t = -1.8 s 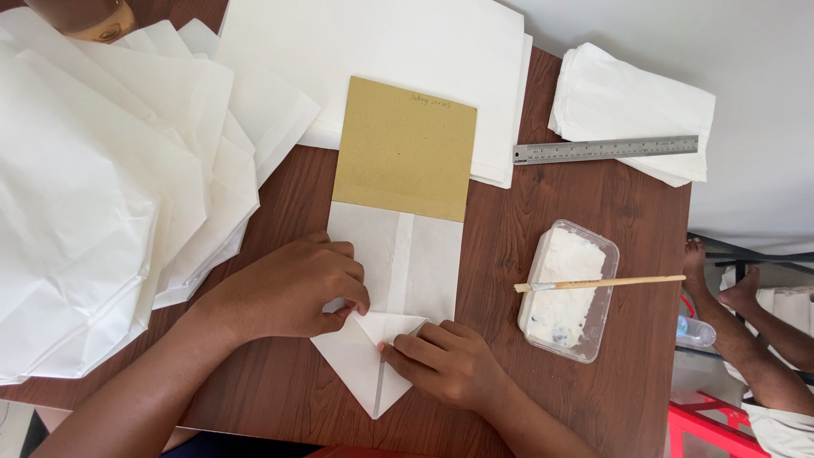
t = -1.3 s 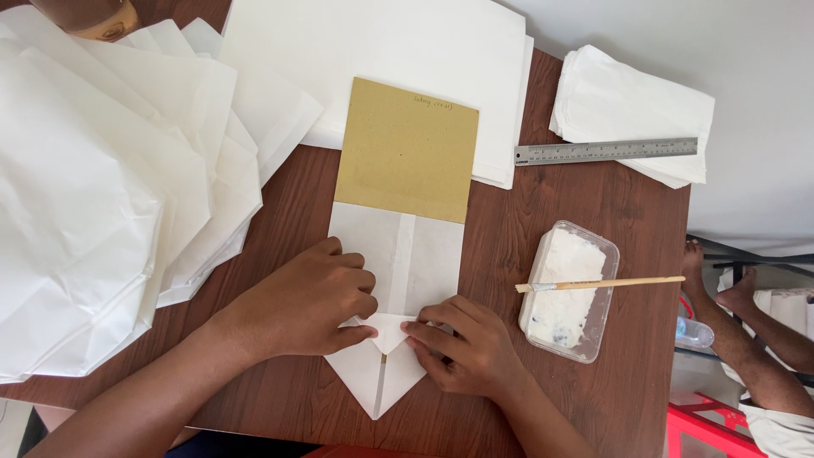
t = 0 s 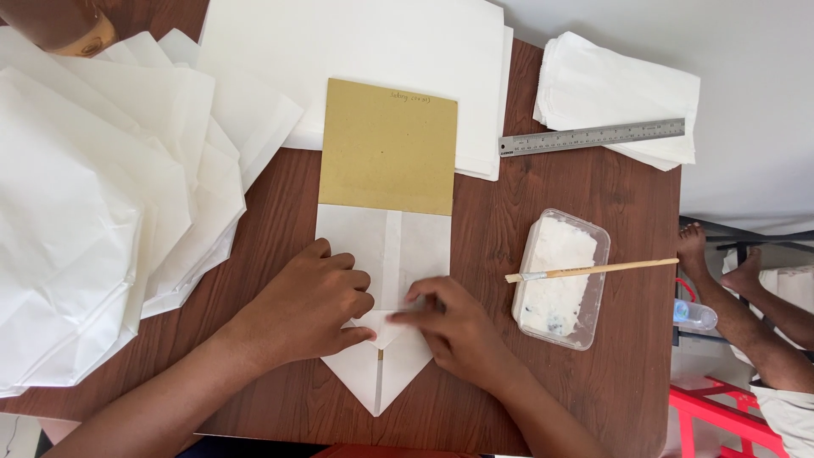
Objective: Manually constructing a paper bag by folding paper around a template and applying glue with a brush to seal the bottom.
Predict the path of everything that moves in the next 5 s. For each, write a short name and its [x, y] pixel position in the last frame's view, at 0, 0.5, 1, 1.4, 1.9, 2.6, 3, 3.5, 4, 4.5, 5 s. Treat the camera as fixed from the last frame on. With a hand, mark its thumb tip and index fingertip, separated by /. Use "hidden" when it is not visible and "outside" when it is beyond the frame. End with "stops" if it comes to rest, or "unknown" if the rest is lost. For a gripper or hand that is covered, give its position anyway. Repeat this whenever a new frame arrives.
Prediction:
white paper bag with cardboard template inside: [385, 267] [385, 267] [385, 269] [385, 271] [388, 278] [390, 293] [381, 313] [411, 207] [406, 183] [397, 169] [383, 167]
wooden-handled glue brush: [593, 270] [593, 270] [593, 270] [593, 270] [593, 270] [593, 270] [593, 270] [593, 270] [593, 270] [675, 264] [704, 347]
left hand: [373, 337]/[341, 319] [374, 341]/[343, 317] [372, 321]/[336, 319] [354, 319]/[343, 309] [333, 305]/[349, 303] [366, 329]/[351, 297] [357, 373]/[355, 370] [377, 247]/[353, 191] [392, 233]/[385, 225] [382, 234]/[399, 212] [368, 223]/[391, 208]
right hand: [414, 315]/[390, 320] [423, 334]/[386, 346] [427, 352]/[400, 346] [417, 356]/[413, 352] [427, 328]/[431, 327] [429, 325]/[449, 288] [443, 332]/[454, 304] [654, 272]/[626, 263] [679, 301]/[631, 293] [753, 268]/[710, 268] [722, 361]/[710, 347]

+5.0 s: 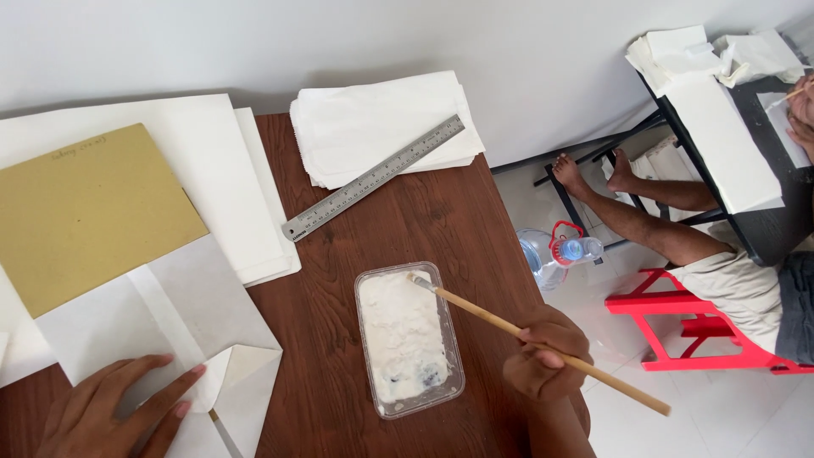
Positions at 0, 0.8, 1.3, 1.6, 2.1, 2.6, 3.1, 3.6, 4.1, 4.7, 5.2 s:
white paper bag with cardboard template inside: [159, 324] [163, 323] [156, 336] [142, 349] [149, 346] [145, 345] [143, 346] [143, 345] [143, 350] [162, 324] [163, 321]
wooden-handled glue brush: [539, 343] [569, 320] [535, 295] [440, 350] [341, 440] [347, 439] outside outside [467, 342] [545, 326] [554, 306]
left hand: [172, 392]/[191, 362] [181, 391]/[194, 362] [200, 406]/[177, 359] [182, 400]/[171, 343] [193, 394]/[168, 336] [193, 394]/[165, 337] [192, 393]/[165, 338] [190, 395]/[164, 339] [197, 411]/[164, 337] [204, 412]/[181, 327] [203, 413]/[182, 329]
right hand: [553, 355]/[543, 342] [605, 323]/[574, 321] [582, 282]/[563, 295] [504, 283]/[478, 308] [369, 433]/[371, 438] [372, 433]/[396, 450] outside outside [497, 302]/[496, 334] [537, 321]/[524, 320] [559, 293]/[536, 304]

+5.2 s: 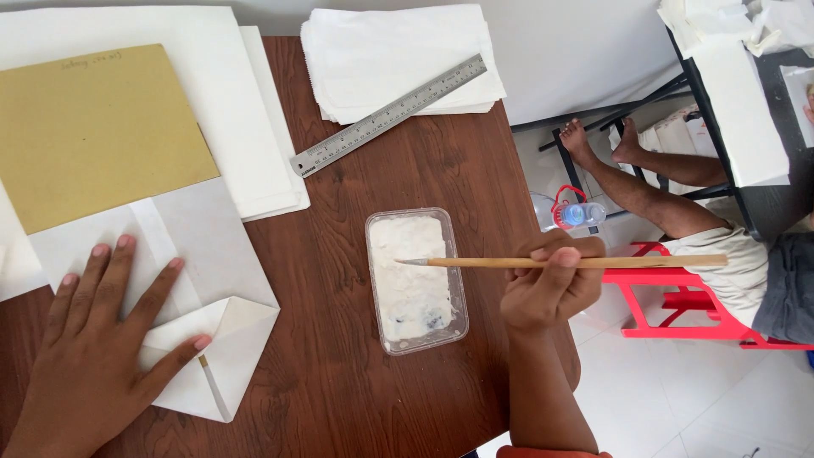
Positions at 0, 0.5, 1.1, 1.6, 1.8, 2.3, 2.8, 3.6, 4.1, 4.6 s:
white paper bag with cardboard template inside: [153, 254] [151, 257] [150, 261] [142, 278] stops
wooden-handled glue brush: [562, 262] [545, 244] [488, 296] [333, 432] [342, 421] [352, 407] [352, 398] [349, 394] [352, 406] [310, 428]
right hand: [570, 248]/[543, 260] [549, 232]/[528, 244] [506, 304]/[505, 292] [372, 445]/[359, 442] [387, 412]/[379, 429] [391, 403]/[390, 416] [385, 409]/[407, 413] [392, 416]/[391, 401] [385, 427]/[391, 413] [335, 453]/[336, 427]

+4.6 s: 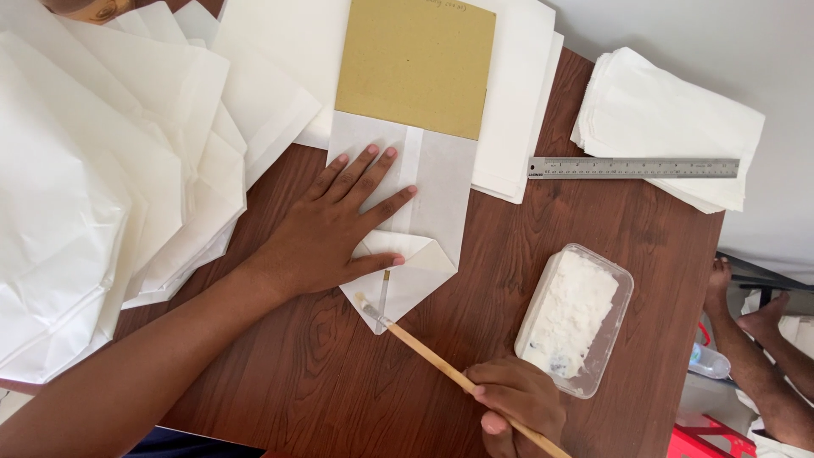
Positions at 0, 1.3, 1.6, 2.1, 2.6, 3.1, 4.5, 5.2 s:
white paper bag with cardboard template inside: [397, 184] [402, 184] [411, 181] [407, 176] [407, 183] [407, 196] stops
wooden-handled glue brush: [468, 383] [572, 414] outside [800, 426] outside [604, 398] [515, 402] [518, 395]
left hand: [403, 258]/[415, 188] [402, 261]/[418, 189] [395, 272]/[420, 190] [387, 265]/[411, 185] [388, 269]/[417, 189] [410, 261]/[422, 192] [410, 261]/[421, 192] [399, 238]/[420, 193]
right hand: [495, 420]/[482, 397] [583, 427]/[561, 413] outside/[764, 413] [775, 399]/[735, 392] outside/[808, 416] [599, 396]/[584, 389] [530, 430]/[515, 407] [530, 411]/[511, 386]

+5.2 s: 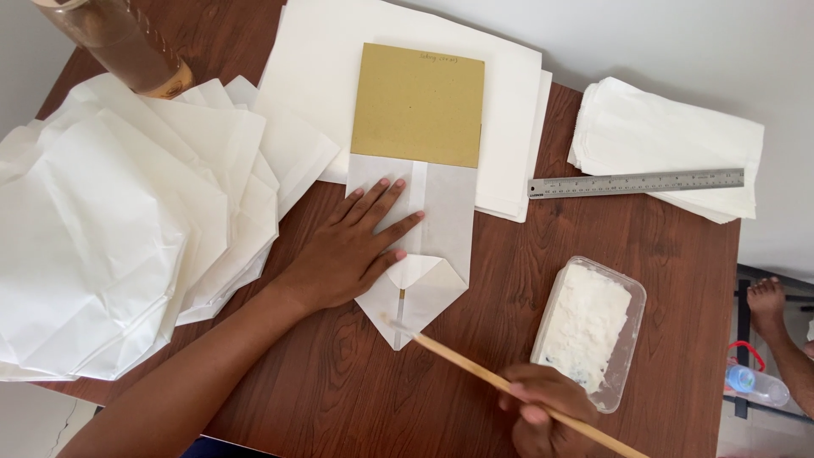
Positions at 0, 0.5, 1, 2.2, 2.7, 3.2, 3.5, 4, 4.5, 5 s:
white paper bag with cardboard template inside: [410, 216] [409, 215] [412, 214] [406, 211] [410, 215] [411, 210] [390, 218] [397, 216] [397, 247] [389, 259]
wooden-handled glue brush: [515, 389] [605, 393] [661, 319] [612, 317] stops
left hand: [403, 253]/[420, 212] [403, 253]/[420, 212] [411, 279]/[423, 211] [401, 256]/[400, 196] [408, 256]/[406, 196] [412, 252]/[408, 194] [406, 257]/[408, 216] [370, 301]/[360, 307] [356, 358]/[362, 360] [353, 369]/[353, 370]
right hand: [529, 407]/[512, 386] [622, 405]/[597, 394] [708, 293]/[672, 315] [389, 398]/[399, 388] [384, 368]/[391, 376] [375, 357]/[387, 346] [389, 346]/[393, 354] [396, 336]/[412, 315] [425, 362]/[429, 365] [415, 367]/[423, 369]

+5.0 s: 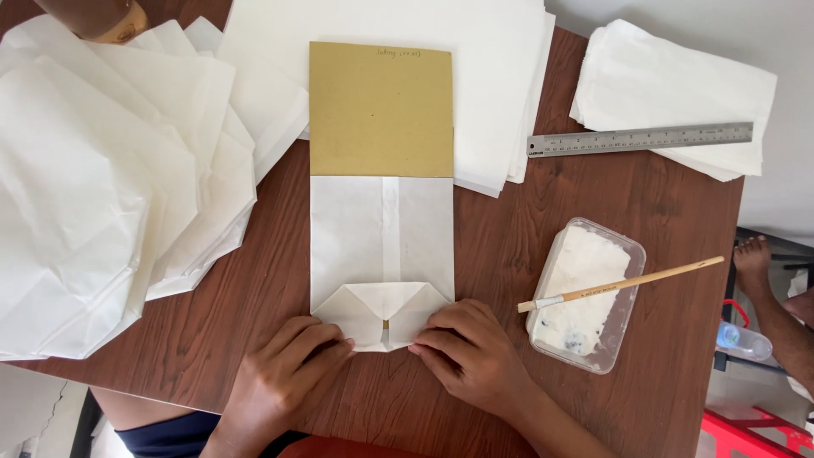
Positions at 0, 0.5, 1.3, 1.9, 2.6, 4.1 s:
left hand: [347, 345]/[346, 347] [363, 342]/[357, 343] [360, 324]/[352, 325] [367, 312]/[349, 321] [381, 304]/[355, 285] [349, 368]/[361, 345]
right hand: [413, 342]/[421, 343] [412, 339]/[419, 332] [410, 328]/[416, 326] [409, 328]/[414, 328] [404, 333]/[409, 289] [391, 375]/[407, 348]

